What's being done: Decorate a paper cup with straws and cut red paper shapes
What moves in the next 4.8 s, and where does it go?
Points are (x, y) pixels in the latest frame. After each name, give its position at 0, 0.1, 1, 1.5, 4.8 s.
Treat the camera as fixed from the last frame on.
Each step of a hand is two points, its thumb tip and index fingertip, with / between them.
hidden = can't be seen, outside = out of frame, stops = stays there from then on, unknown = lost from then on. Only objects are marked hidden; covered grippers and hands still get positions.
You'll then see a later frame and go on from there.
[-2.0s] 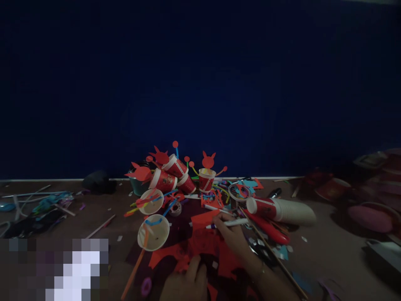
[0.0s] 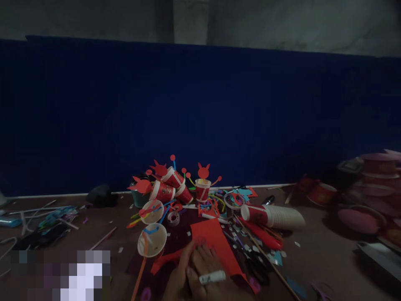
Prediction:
red paper sheet with drawings: (210, 241) (210, 235) (217, 223) (208, 218) (198, 215)
black scissors: (254, 264) (254, 264) (254, 264) (254, 264) (211, 245)
left hand: (197, 271)/(194, 242) (194, 261)/(186, 233) (185, 230)/(188, 216) (207, 233)/(210, 240) (195, 249)/(194, 236)

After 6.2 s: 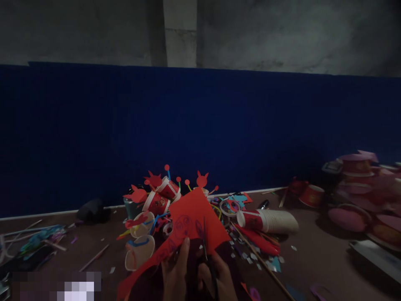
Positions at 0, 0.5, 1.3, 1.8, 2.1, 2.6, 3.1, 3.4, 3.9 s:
red paper sheet with drawings: (191, 222) (190, 220) (187, 219) (187, 219) (187, 219) (188, 220) (187, 218) (186, 217) (172, 213)
left hand: (191, 259)/(187, 243) (182, 243)/(178, 240) (184, 236)/(186, 241) (183, 235)/(183, 241) (181, 234)/(181, 238) (178, 235)/(174, 235) (175, 232)/(172, 233) (178, 230)/(176, 232) (175, 234)/(170, 232)
right hand: (199, 263)/(196, 262) (197, 264)/(195, 259) (193, 272)/(199, 258) (193, 272)/(200, 262) (194, 270)/(200, 266) (195, 266)/(200, 256) (192, 267)/(197, 246) (194, 266)/(198, 245) (206, 267)/(202, 245)

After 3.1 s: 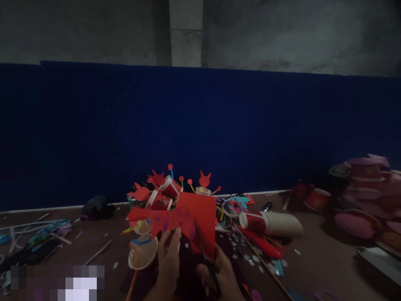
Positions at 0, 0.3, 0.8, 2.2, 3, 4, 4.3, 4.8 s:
red paper sheet with drawings: (189, 217) (189, 216) (174, 212) (202, 229) (196, 215) (203, 220) stops
black scissors: (206, 255) (206, 255) (210, 251) (231, 254) (207, 250) stops
left hand: (178, 231)/(174, 231) (180, 229)/(178, 230) (178, 232)/(172, 230) (197, 241)/(204, 240) (187, 229)/(187, 237) (191, 232)/(188, 243) (190, 232)/(188, 237) (189, 230)/(188, 235)
right hand: (194, 266)/(199, 245) (196, 264)/(199, 244) (208, 267)/(203, 245) (235, 272)/(226, 265) (202, 270)/(202, 260) (201, 264)/(202, 263) (200, 259)/(201, 260) (200, 258)/(202, 261)

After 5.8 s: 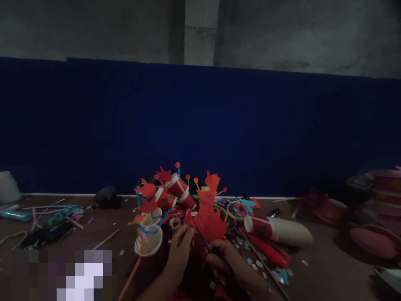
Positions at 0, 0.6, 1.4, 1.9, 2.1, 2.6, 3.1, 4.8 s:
red paper sheet with drawings: (209, 219) (211, 217) (214, 217) (218, 224) (218, 225) (206, 222) (204, 216) hidden
black scissors: (209, 247) (210, 247) (210, 246) (211, 249) (212, 250) (216, 253) (235, 231) (227, 256)
left hand: (195, 228)/(190, 235) (197, 230)/(192, 239) (199, 232)/(196, 238) (199, 234)/(192, 242) (197, 238)/(193, 244) (197, 238)/(194, 246) (200, 258)/(199, 253) unknown
right hand: (204, 255)/(207, 262) (205, 256)/(208, 260) (207, 256)/(208, 261) (208, 257)/(210, 264) (209, 259)/(211, 266) (213, 263)/(215, 266) (221, 223)/(227, 218) (237, 279)/(234, 276)

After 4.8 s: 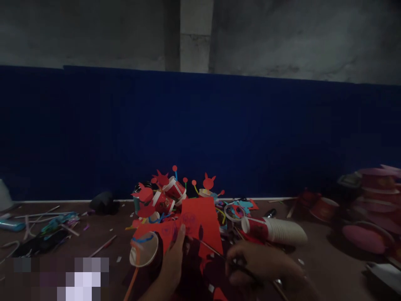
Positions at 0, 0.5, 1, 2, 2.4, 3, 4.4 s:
red paper sheet with drawings: hidden (194, 224) (193, 227) (192, 237) (191, 236) (185, 224) (189, 226)
black scissors: (224, 258) (215, 243) (216, 239) (228, 241) (218, 232) (209, 248) (209, 250)
right hand: (235, 280)/(231, 277) (204, 250)/(211, 254) (208, 251)/(216, 254) (221, 251)/(227, 255) (207, 241)/(211, 233) (199, 253)/(199, 252) (199, 251)/(204, 258)

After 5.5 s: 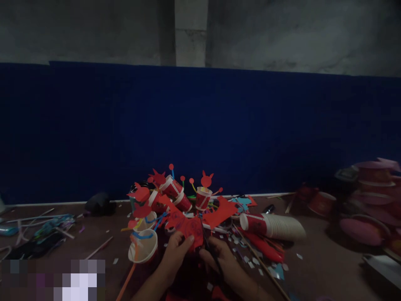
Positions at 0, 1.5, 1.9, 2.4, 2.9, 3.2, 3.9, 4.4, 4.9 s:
left hand: (196, 234)/(191, 242) (193, 231)/(192, 230) (196, 233)/(195, 239) (196, 236)/(194, 240) (197, 240)/(196, 241) (197, 238)/(195, 241) (195, 232)/(194, 241) (198, 235)/(195, 245) (199, 233)/(195, 247)
right hand: (198, 250)/(204, 254) (200, 252)/(207, 257) (200, 255)/(208, 259) (202, 260)/(210, 261) (205, 262)/(211, 262) (203, 261)/(212, 262) (200, 256)/(208, 260) (200, 259)/(206, 261) (201, 257)/(211, 260)

